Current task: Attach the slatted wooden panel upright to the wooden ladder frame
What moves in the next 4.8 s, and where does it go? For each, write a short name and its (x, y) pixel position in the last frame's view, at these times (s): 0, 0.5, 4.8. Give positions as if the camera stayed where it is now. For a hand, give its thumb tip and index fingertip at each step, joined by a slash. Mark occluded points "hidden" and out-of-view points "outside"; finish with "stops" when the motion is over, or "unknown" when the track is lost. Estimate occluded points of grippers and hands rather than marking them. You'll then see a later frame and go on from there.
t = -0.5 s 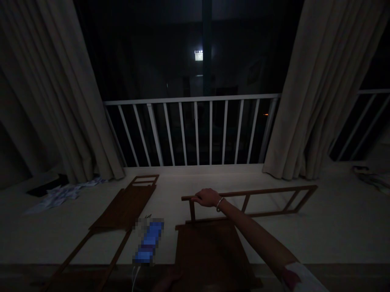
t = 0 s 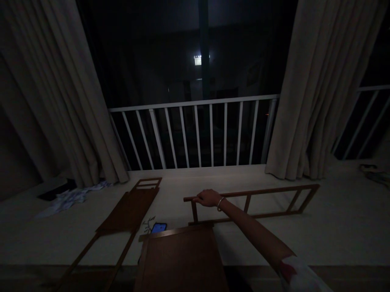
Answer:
slatted wooden panel: (170, 250) (116, 240) (189, 192)

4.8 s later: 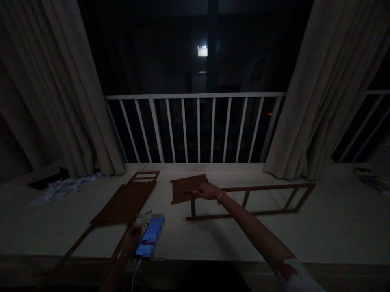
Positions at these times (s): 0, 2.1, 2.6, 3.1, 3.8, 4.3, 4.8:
left hand: (141, 229)/(142, 229) (141, 230)/(143, 231) (139, 234)/(142, 232) (155, 213)/(156, 213) (192, 224)/(194, 224) (192, 223)/(194, 223) (192, 220)/(194, 221)

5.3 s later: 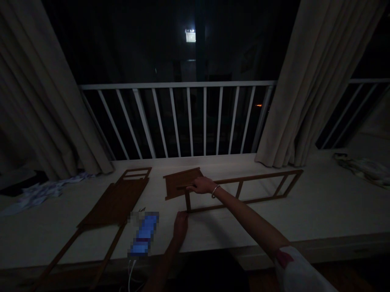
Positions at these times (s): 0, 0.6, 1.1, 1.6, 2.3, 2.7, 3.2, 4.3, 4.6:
wooden ladder frame: (241, 191) (240, 191) (241, 192) (252, 205) (264, 226) (256, 216) (255, 214) (260, 221) (258, 220)
left hand: (187, 217)/(191, 215) (185, 214)/(185, 210) (186, 214)/(187, 212) (186, 225)/(187, 222) (188, 246)/(188, 245) (187, 244)/(188, 243) stops
right hand: (188, 189)/(195, 189) (187, 189)/(194, 189) (188, 190)/(195, 189) (188, 202)/(197, 199) (193, 230)/(201, 221) (197, 253)/(194, 242) (201, 247)/(199, 235) (193, 244)/(194, 240) (191, 243)/(192, 239)

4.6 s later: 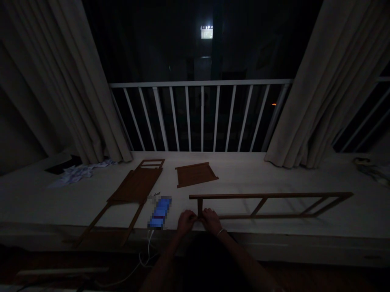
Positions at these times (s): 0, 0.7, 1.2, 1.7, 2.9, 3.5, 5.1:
slatted wooden panel: (196, 174) (196, 174) (196, 174) (196, 174) (196, 174) (196, 174) (201, 182)
left hand: (197, 219)/(196, 218) (196, 218)/(196, 216) (196, 217)/(197, 217) (197, 217)/(197, 217) (196, 217)/(197, 217) (183, 199)/(185, 196) (183, 189)/(184, 189)

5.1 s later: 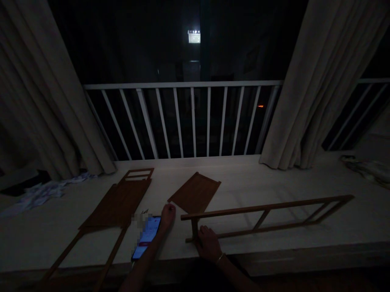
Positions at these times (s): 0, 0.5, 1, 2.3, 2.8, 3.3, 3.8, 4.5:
slatted wooden panel: (195, 195) (197, 194) hidden (201, 195) (198, 196) (192, 199) (191, 201) (189, 203)
left hand: (174, 208)/(175, 207) (175, 199)/(171, 199) unknown

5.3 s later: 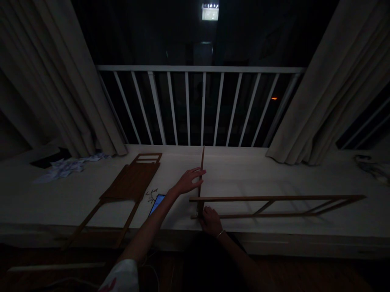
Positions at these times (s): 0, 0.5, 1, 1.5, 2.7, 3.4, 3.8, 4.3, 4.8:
left hand: (202, 182)/(206, 172) (203, 181)/(204, 170) (204, 181)/(205, 173) (198, 178)/(208, 178) (194, 182)/(197, 185) (193, 184)/(195, 186) stops

